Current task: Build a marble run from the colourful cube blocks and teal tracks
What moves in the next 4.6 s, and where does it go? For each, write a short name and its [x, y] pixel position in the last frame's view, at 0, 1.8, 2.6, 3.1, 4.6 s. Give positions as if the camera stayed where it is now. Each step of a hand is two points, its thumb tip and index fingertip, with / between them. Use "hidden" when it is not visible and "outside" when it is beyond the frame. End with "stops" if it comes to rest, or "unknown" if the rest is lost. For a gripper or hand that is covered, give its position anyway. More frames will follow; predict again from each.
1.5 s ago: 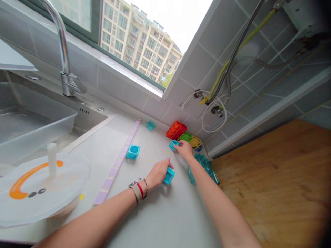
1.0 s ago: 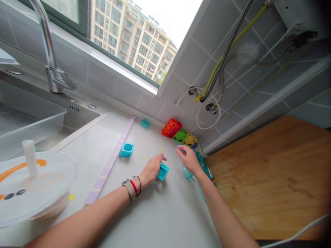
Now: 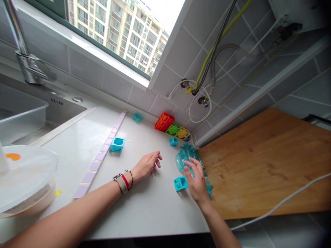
red cube block: [171, 118] hidden [167, 122] [170, 148] [171, 150]
red cube block: [168, 124] hidden [164, 128] [165, 160] [167, 159]
red cube block: [164, 129] hidden [160, 134] [161, 171] [162, 168]
orange cube block: [165, 116] hidden [160, 118] [159, 146] [156, 141]
orange cube block: [161, 121] hidden [157, 124] [155, 156] [154, 153]
orange cube block: [158, 126] hidden [154, 129] [152, 168] [152, 163]
left hand: [160, 151]/[162, 161] [161, 153]/[162, 164] [159, 151]/[161, 160] [163, 153]/[160, 144] [156, 142]/[160, 148]

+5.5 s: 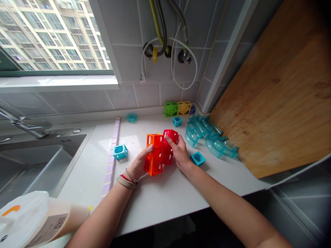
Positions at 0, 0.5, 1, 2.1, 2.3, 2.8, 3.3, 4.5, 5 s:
red cube block: [171, 136] [171, 135] [153, 117] [131, 131] stops
red cube block: [169, 149] [169, 150] [161, 149] [161, 149] [161, 149] [161, 149] [161, 149] [163, 145] [165, 146]
red cube block: [168, 159] [169, 162] [164, 160] [164, 160] [164, 160] [164, 160] [164, 160] [170, 154] [174, 149]
orange cube block: [155, 141] [159, 144] [154, 141] [149, 141] [151, 143] [151, 124] [178, 115] stops
left hand: [153, 146]/[163, 145] [158, 148]/[167, 151] [153, 141]/[164, 145] [153, 144]/[161, 145] [157, 149]/[164, 147] [155, 147]/[161, 146] [154, 144]/[158, 144] [161, 146]/[158, 140] [161, 151]/[160, 147]
right hand: [167, 138]/[170, 136] [173, 135]/[175, 138] [152, 118]/[154, 108] [147, 137]/[147, 133] [150, 145]/[145, 141] [144, 122]/[148, 123] [172, 116]/[177, 112] [169, 152]/[166, 147] [164, 152]/[166, 144]

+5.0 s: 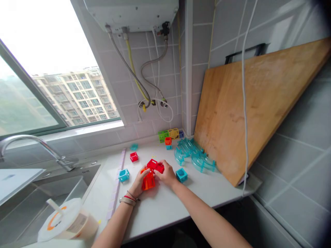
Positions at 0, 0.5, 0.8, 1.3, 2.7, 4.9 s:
red cube block: [153, 165] [139, 170] [139, 170] [139, 169] [148, 168] [121, 172]
red cube block: [160, 168] [159, 172] [162, 189] [193, 186] [184, 177] [184, 177]
orange cube block: [148, 183] [146, 190] [145, 190] [145, 189] [146, 189] hidden
left hand: [151, 170]/[152, 168] [144, 170]/[146, 169] [145, 170]/[145, 168] [144, 168]/[145, 167] [153, 174]/[152, 169] unknown
right hand: [155, 172]/[157, 165] [157, 170]/[159, 166] [161, 191]/[162, 180] [190, 186]/[194, 179] [150, 170]/[151, 166] [124, 164]/[132, 161]

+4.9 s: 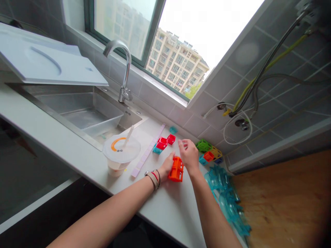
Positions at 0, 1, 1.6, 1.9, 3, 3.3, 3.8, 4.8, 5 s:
red cube block: [222, 210] [222, 210] [222, 210] [222, 210] [216, 208] stops
orange cube block: hidden [197, 167] [174, 146] stops
green cube block: hidden hidden hidden hidden [213, 146] [213, 146] [207, 142] [210, 138] [215, 139]
right hand: [178, 141]/[179, 143] [198, 168]/[192, 162] [173, 150]/[173, 140] [169, 150]/[172, 138] [209, 203]/[212, 192] [217, 182]/[217, 178] [209, 144]/[208, 141] [210, 139]/[211, 140] [217, 140]/[215, 140]

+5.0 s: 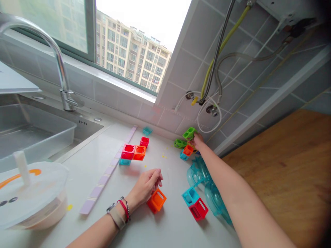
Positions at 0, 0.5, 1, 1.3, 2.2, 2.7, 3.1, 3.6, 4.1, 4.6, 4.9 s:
green cube block: [191, 132] [168, 163] [185, 155] [163, 156] [151, 156] stops
green cube block: [187, 136] [161, 171] [161, 182] [161, 187] [162, 186] [158, 177] [153, 166] [142, 146] stops
left hand: [162, 170]/[162, 182] [167, 179]/[162, 166] [168, 182]/[164, 181] [169, 190]/[165, 189] [169, 188]/[168, 186] [165, 178]/[163, 176] [157, 169]/[154, 160] [144, 147]/[140, 135] [141, 148]/[142, 135] [141, 148]/[142, 141] [139, 149]/[140, 139]
right hand: [194, 132]/[192, 133] [172, 159]/[173, 164] [185, 159]/[186, 154] [160, 162]/[163, 153] [144, 164]/[148, 149] [147, 162]/[150, 149] [153, 154]/[152, 149] stops

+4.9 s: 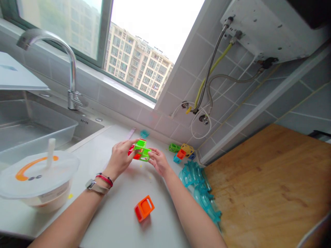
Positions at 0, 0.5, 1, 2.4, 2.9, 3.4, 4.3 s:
green cube block: [140, 146] [137, 143] [138, 184] [136, 185] stops
yellow cube block: [186, 148] [186, 148] [186, 148] [186, 148] [186, 147] [187, 146] [141, 146]
left hand: [137, 149]/[139, 140] [136, 146]/[137, 139] [136, 188]/[141, 182] [135, 159]/[140, 148] [135, 159]/[141, 147] [135, 159]/[140, 148] [133, 159]/[134, 144]

